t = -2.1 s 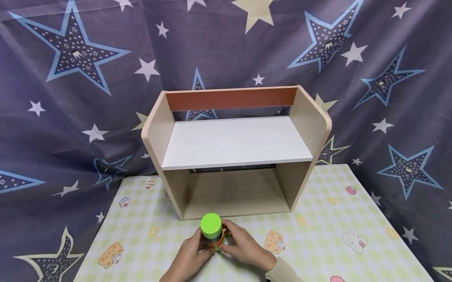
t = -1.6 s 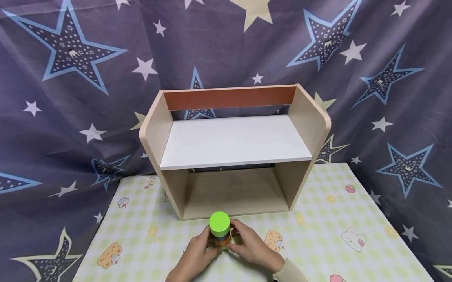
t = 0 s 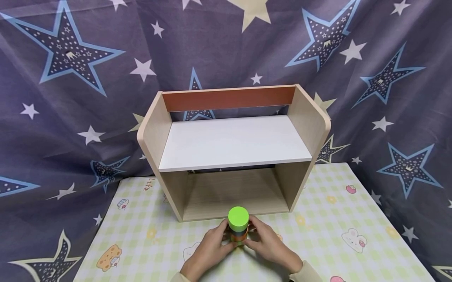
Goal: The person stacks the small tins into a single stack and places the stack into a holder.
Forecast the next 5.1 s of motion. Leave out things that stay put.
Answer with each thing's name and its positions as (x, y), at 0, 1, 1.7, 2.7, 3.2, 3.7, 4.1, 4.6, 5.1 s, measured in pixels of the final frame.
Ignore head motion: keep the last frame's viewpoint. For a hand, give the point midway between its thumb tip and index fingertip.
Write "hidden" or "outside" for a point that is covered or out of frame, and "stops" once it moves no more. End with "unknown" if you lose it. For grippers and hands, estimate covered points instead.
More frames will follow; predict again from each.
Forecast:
stack of small green, blue and orange tins: (239, 228) (239, 223) (238, 220) (238, 214) (238, 212) (239, 209) (238, 207) (237, 204) (237, 201)
left hand: (233, 231) (233, 227) (232, 224) (232, 218) (231, 215) (230, 212) (230, 211) (229, 209) (228, 206)
right hand: (234, 228) (235, 223) (235, 221) (236, 216) (236, 215) (236, 213) (236, 211) (236, 209) (235, 206)

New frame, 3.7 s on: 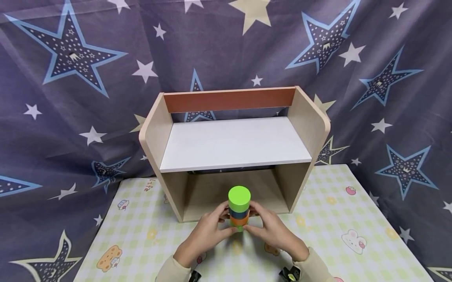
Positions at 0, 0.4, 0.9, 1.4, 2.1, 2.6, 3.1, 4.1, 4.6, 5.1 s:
stack of small green, blue and orange tins: (239, 209) (239, 207) (238, 205) (238, 201) (238, 197) (237, 192) (236, 190) (237, 180) (237, 174) (237, 166)
left hand: (230, 213) (230, 211) (230, 209) (229, 206) (229, 202) (228, 200) (228, 197) (229, 189) (229, 184) (228, 176)
right hand: (236, 213) (236, 211) (236, 209) (236, 206) (236, 202) (236, 199) (236, 196) (237, 187) (237, 183) (238, 176)

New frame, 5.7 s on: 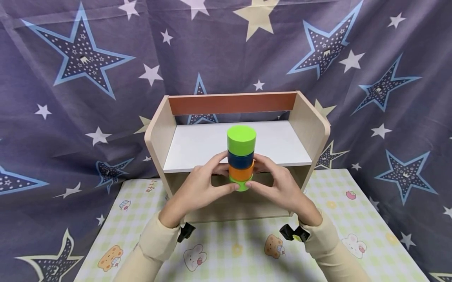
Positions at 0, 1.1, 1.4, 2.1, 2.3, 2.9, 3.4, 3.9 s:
stack of small green, blue and orange tins: (241, 159) (241, 146) (241, 144) (239, 139) (239, 138) (238, 135) (238, 131) (236, 125)
left hand: (231, 169) (231, 157) (231, 155) (230, 150) (230, 149) (227, 148) stops
right hand: (242, 170) (241, 158) (241, 156) (240, 151) stops

